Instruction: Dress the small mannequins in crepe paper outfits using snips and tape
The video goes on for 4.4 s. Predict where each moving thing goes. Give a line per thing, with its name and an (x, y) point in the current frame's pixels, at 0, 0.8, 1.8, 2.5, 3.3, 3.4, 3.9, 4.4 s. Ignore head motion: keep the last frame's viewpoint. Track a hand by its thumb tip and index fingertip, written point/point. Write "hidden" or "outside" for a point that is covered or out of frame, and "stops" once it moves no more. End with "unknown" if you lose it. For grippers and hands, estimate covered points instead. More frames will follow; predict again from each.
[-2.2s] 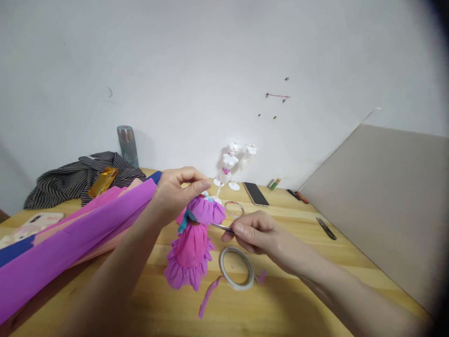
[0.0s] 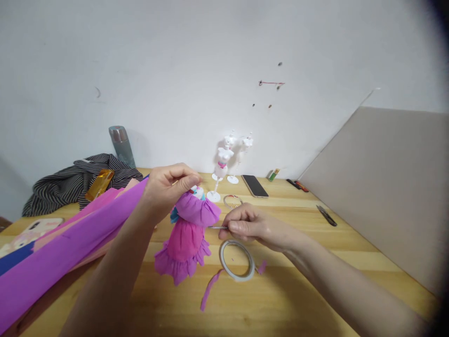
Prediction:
blue-handled thread snips: (222, 227) (223, 226) (220, 227) (222, 226) (241, 235) (235, 230) (228, 228) (225, 227)
right hand: (227, 226)/(229, 243) (231, 225)/(235, 242) (227, 226)/(224, 242) (227, 225)/(227, 240) (242, 240)/(235, 222) (237, 233)/(233, 218) (229, 230)/(227, 215) (224, 228)/(223, 211)

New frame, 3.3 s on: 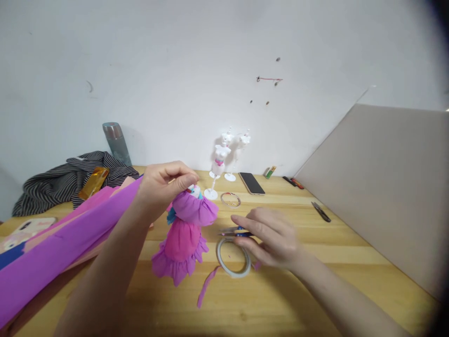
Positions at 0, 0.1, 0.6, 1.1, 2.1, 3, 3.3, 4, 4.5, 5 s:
blue-handled thread snips: (236, 233) (231, 228) (224, 226) (221, 225) stops
right hand: (237, 238)/(230, 220) (233, 231)/(229, 216) (224, 229)/(223, 213) (220, 226)/(219, 209) (217, 230)/(217, 216) (220, 230)/(220, 219) (221, 230)/(221, 219) (221, 229)/(220, 215) (218, 227)/(218, 211) (217, 227)/(217, 214)

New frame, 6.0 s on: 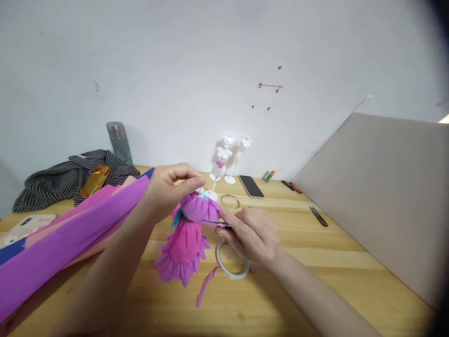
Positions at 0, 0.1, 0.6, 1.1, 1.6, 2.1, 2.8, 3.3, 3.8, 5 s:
small mannequin in pink and purple crepe paper dress: (187, 233) (187, 233) (188, 233) (187, 232) (187, 234) (185, 235) (181, 237) (183, 236) (188, 242) (188, 248)
blue-handled thread snips: (220, 224) (220, 224) (221, 225) (222, 227) (224, 235) (233, 232) (223, 228) (223, 229) (225, 229) (225, 234)
left hand: (202, 180)/(201, 188) (203, 181)/(202, 188) (204, 180)/(202, 188) (205, 180)/(203, 188) (203, 180)/(202, 188) (205, 181)/(203, 188) (205, 181)/(202, 189) (206, 181)/(202, 190) (209, 184)/(206, 193) (213, 187)/(209, 197)
right hand: (220, 228)/(220, 214) (219, 227)/(220, 215) (222, 230)/(221, 217) (224, 230)/(222, 220) (222, 237)/(222, 223) (232, 234)/(231, 220) (221, 228)/(221, 217) (220, 228)/(222, 216) (224, 228)/(225, 218) (221, 231)/(223, 222)

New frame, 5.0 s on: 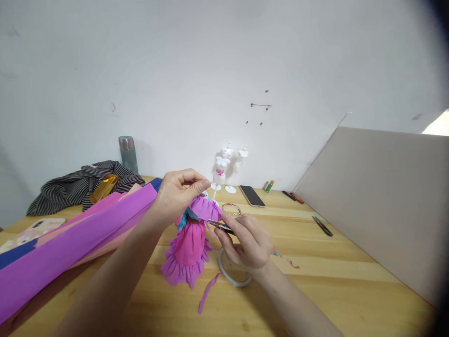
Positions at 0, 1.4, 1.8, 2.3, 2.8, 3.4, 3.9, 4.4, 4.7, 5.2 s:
blue-handled thread snips: (224, 227) (227, 234) (243, 264) (227, 256) (224, 254) (229, 253) (222, 294) (226, 252) (227, 232) (224, 225)
right hand: (220, 226)/(222, 214) (222, 235)/(223, 223) (226, 249)/(231, 244) (217, 235)/(212, 238) (212, 240)/(213, 236) (214, 237)/(215, 231) (210, 260)/(205, 262) unknown

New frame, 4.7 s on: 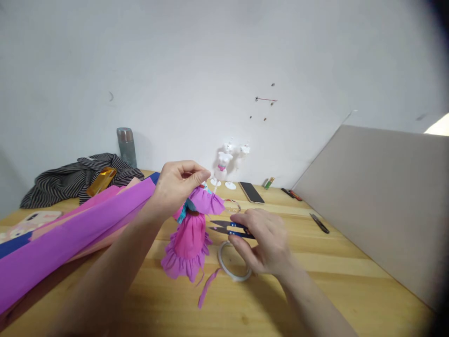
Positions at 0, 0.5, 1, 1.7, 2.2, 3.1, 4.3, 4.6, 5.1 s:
blue-handled thread snips: (232, 228) (227, 221) stops
left hand: (213, 174)/(208, 183) (211, 172)/(206, 181) (217, 175)/(212, 184) (217, 175)/(213, 185) (217, 177)/(212, 186) (220, 177)/(215, 187) stops
right hand: (232, 235)/(231, 226) (224, 221)/(227, 220) (221, 221)/(224, 219) stops

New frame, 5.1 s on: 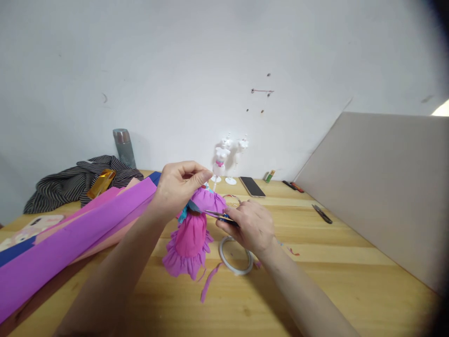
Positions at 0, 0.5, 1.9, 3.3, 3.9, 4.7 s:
blue-handled thread snips: (224, 217) (224, 217) (222, 219) (220, 220) (219, 219) (220, 237)
right hand: (217, 219)/(222, 215) (220, 218)/(223, 215) (216, 220)/(224, 217) (217, 223)/(220, 218) (217, 223)/(221, 218) (220, 239)/(222, 235)

